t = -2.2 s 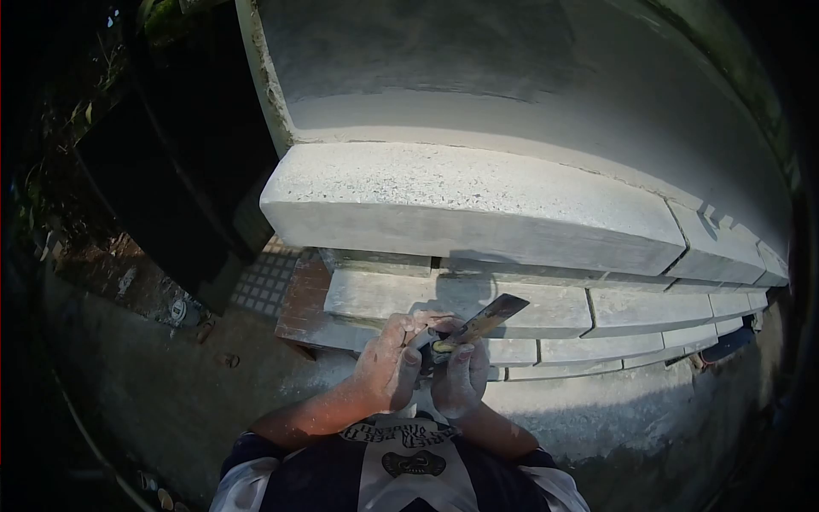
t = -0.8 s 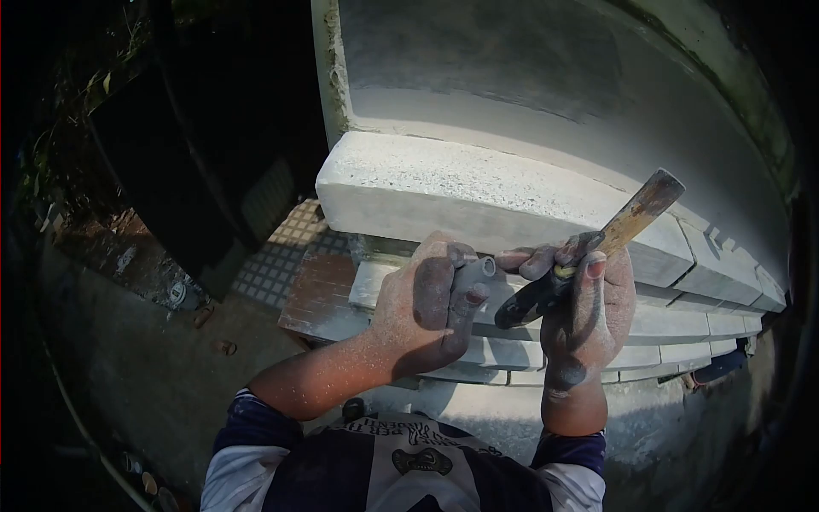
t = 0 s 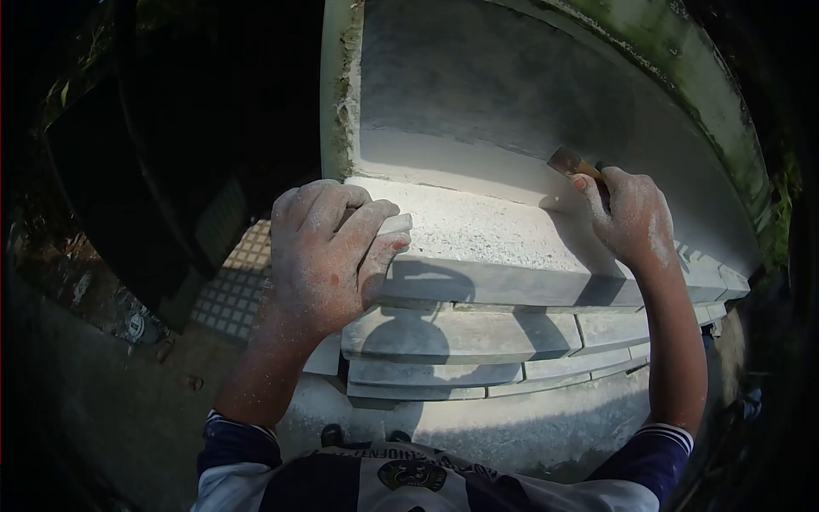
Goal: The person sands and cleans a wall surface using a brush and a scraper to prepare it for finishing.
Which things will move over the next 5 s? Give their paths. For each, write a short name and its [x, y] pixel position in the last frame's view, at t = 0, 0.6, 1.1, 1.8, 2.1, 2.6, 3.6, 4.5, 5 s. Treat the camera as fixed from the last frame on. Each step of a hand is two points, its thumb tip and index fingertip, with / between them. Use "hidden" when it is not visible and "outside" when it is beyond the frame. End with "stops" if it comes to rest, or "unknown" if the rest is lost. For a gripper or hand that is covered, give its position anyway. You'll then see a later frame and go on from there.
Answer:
metal scraper with black handle: [591, 175] [586, 163] [571, 168] [557, 169] [552, 155] [566, 156] [540, 149] [554, 152] [514, 145]
small gray sanding tube: [393, 224] [377, 221] [368, 220] [366, 222] [365, 222] [373, 222] stops
left hand: [401, 239]/[387, 211] [384, 216]/[375, 182] [383, 219]/[373, 190] [380, 221]/[368, 194] [378, 221]/[368, 195] [382, 218]/[373, 195] [383, 237]/[378, 199] [384, 216]/[374, 198] [383, 218]/[374, 201]
right hand: [581, 179]/[603, 198] [580, 174]/[592, 187] [576, 181]/[592, 195] [559, 174]/[576, 197] [565, 170]/[578, 179] [564, 171]/[581, 188] [539, 156]/[556, 175] [549, 166]/[566, 194] [523, 162]/[546, 186]

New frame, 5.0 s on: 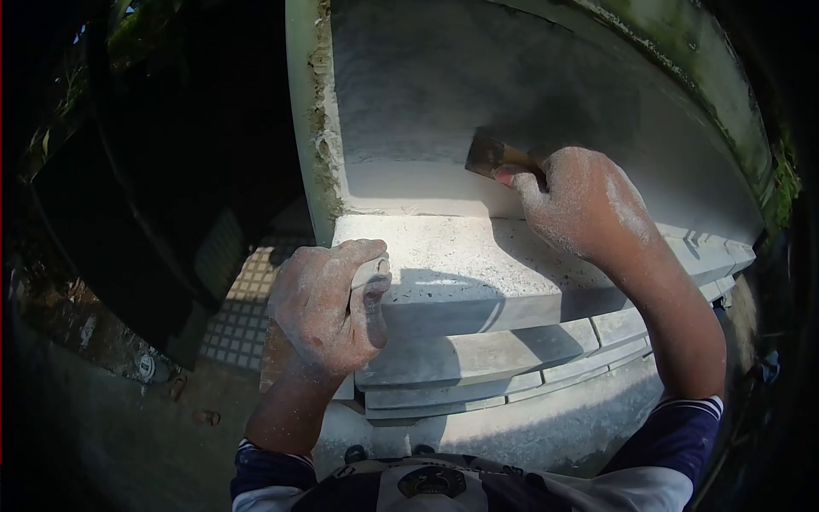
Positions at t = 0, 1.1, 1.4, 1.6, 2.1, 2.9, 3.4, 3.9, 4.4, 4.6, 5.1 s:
metal scraper with black handle: [517, 160] [509, 170] [495, 162] [486, 154] [514, 169] [481, 150] [486, 164] [475, 152] [470, 166] [454, 155] [470, 160]
right hand: [529, 179]/[555, 200] [505, 180]/[537, 206] [497, 178]/[529, 203] [497, 171]/[530, 190] [506, 185]/[535, 207] [481, 169]/[513, 190] [485, 171]/[524, 200] [475, 172]/[514, 203] [475, 178]/[508, 203] [456, 174]/[490, 196] [466, 177]/[499, 201]

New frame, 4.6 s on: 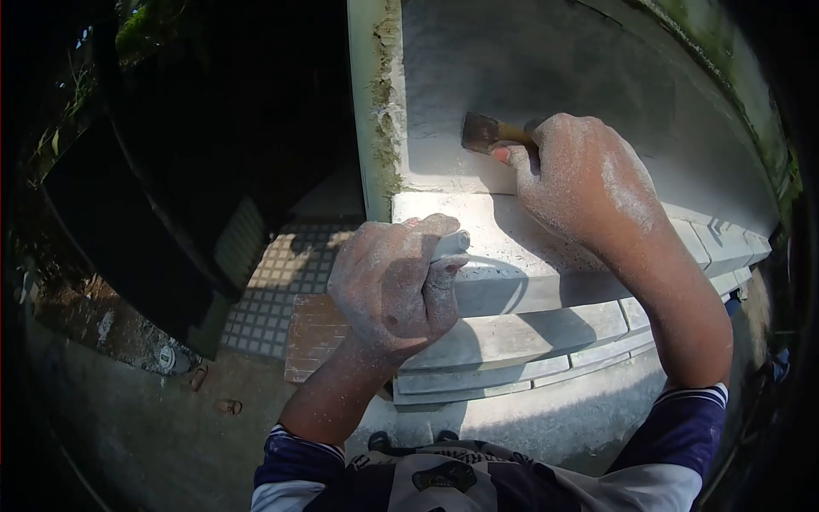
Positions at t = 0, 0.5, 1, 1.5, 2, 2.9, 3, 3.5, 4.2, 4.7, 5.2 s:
metal scraper with black handle: [514, 134] [529, 140] [508, 128] [480, 137] [524, 132] [512, 141] [518, 133] [504, 127] [468, 133] [624, 243] [624, 241]
small gray sanding tube: [450, 244] [452, 248] [450, 248] [447, 250] [453, 248] [449, 247] [453, 246] [451, 249] [449, 247] [423, 243] [453, 168]
left hand: [459, 248]/[449, 224] [444, 243]/[438, 230] [443, 245]/[438, 230] [437, 245]/[435, 235] [439, 242]/[437, 230] [444, 246]/[441, 231] [439, 243]/[437, 228] [444, 247]/[440, 233] [441, 245]/[439, 233] [434, 245]/[410, 219] [444, 183]/[436, 166]
right hand: [518, 152]/[547, 175] [528, 156]/[554, 181] [510, 143]/[548, 162] [479, 152]/[519, 174] [520, 147]/[552, 171] [508, 156]/[547, 185] [499, 146]/[538, 176] [505, 146]/[542, 166] [471, 156]/[514, 177] [633, 255]/[634, 242] [630, 243]/[636, 237]

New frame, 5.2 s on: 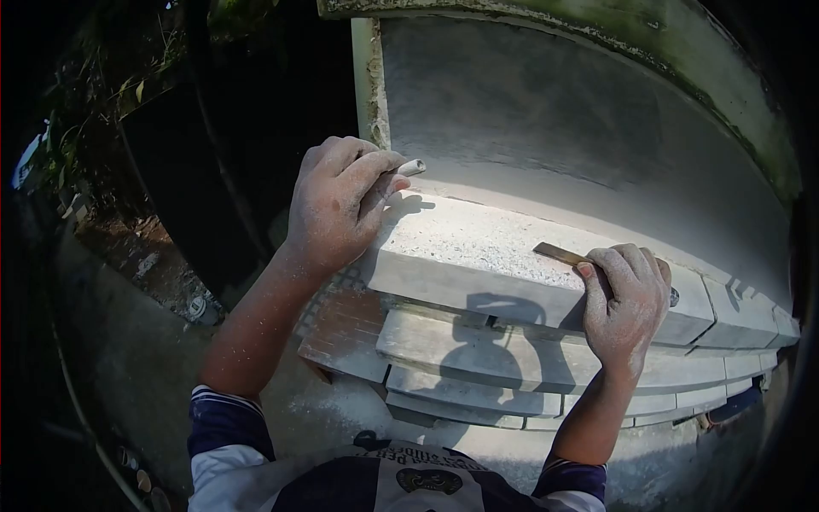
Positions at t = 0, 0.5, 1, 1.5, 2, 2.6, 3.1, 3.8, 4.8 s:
small gray sanding tube: [407, 168] [414, 144] [409, 151] [418, 152] [418, 157] [415, 155] [416, 162] [430, 154] [438, 157]
left hand: [398, 178]/[393, 165] [404, 157]/[405, 143] [387, 175]/[394, 159] [396, 180]/[404, 163] [398, 175]/[398, 164] [398, 168]/[394, 158] [402, 177]/[402, 161] [407, 172]/[411, 155] [413, 175]/[420, 159]
right hand: [589, 264]/[598, 261] [580, 256]/[587, 261] [574, 255]/[582, 252] [574, 257]/[583, 254] [573, 253]/[584, 253] [573, 253]/[584, 253] [567, 252]/[582, 257] [570, 253]/[583, 260] [576, 263]/[586, 261]

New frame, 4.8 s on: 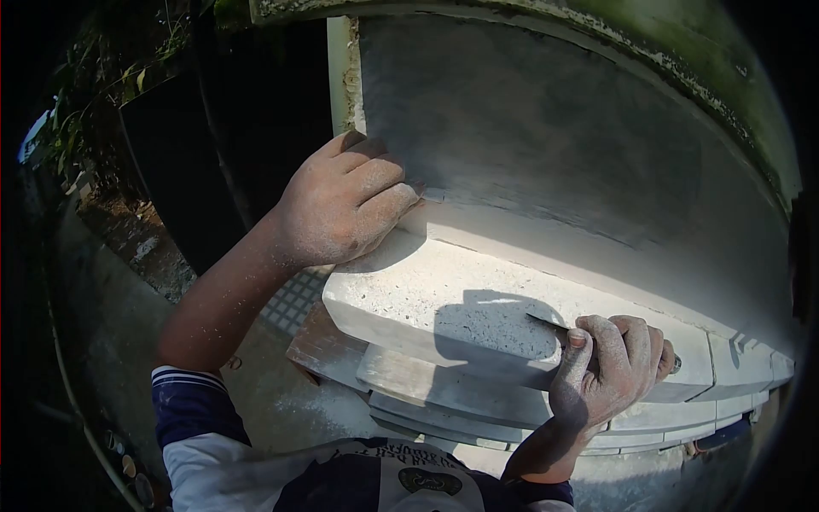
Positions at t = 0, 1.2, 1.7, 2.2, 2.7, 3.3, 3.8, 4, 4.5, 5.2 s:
small gray sanding tube: [427, 193] [449, 195] [472, 197] [550, 214] [567, 219] [529, 219] [587, 230] [523, 213] [573, 225] [586, 227]
left hand: [396, 213]/[405, 196] [419, 210]/[420, 203] [431, 214]/[441, 199] [496, 234]/[518, 216] [521, 242]/[541, 220] [494, 238]/[509, 216] [542, 247]/[571, 224] [492, 229]/[508, 210] [536, 240]/[552, 219] [553, 251]/[573, 221]
right hand: [576, 333]/[587, 330] [573, 322]/[586, 328] [572, 325]/[585, 330] [571, 328]/[585, 330] [570, 336]/[581, 336] [567, 340]/[577, 342] stops

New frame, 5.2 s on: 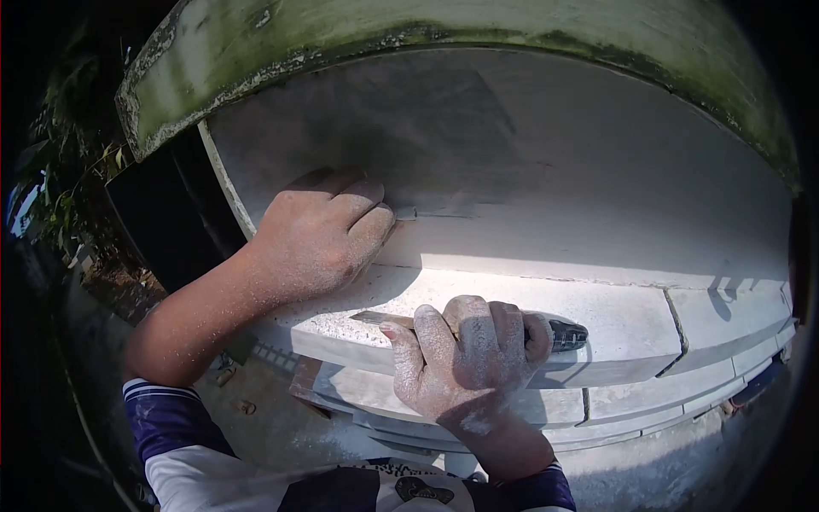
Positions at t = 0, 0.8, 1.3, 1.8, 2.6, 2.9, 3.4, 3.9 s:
metal scraper with black handle: [422, 324] [423, 326] [421, 325] [416, 323] [497, 240] [529, 208] [507, 205] [528, 192]
small gray sanding tube: [402, 214] [439, 217] [369, 215] [216, 240] [282, 302] [292, 301] stops
left hand: [369, 245]/[380, 213] [390, 251]/[410, 221] [342, 242]/[342, 227] [215, 244]/[208, 246] [279, 311]/[283, 282] [290, 318]/[289, 277] [304, 332]/[289, 275] [304, 333]/[288, 277]
right hand: [395, 329]/[428, 327] [397, 334]/[430, 327] [395, 328]/[423, 326] [404, 322]/[425, 317] [488, 253]/[512, 257] [517, 226]/[546, 225] [499, 228]/[529, 228] [510, 222]/[530, 215]

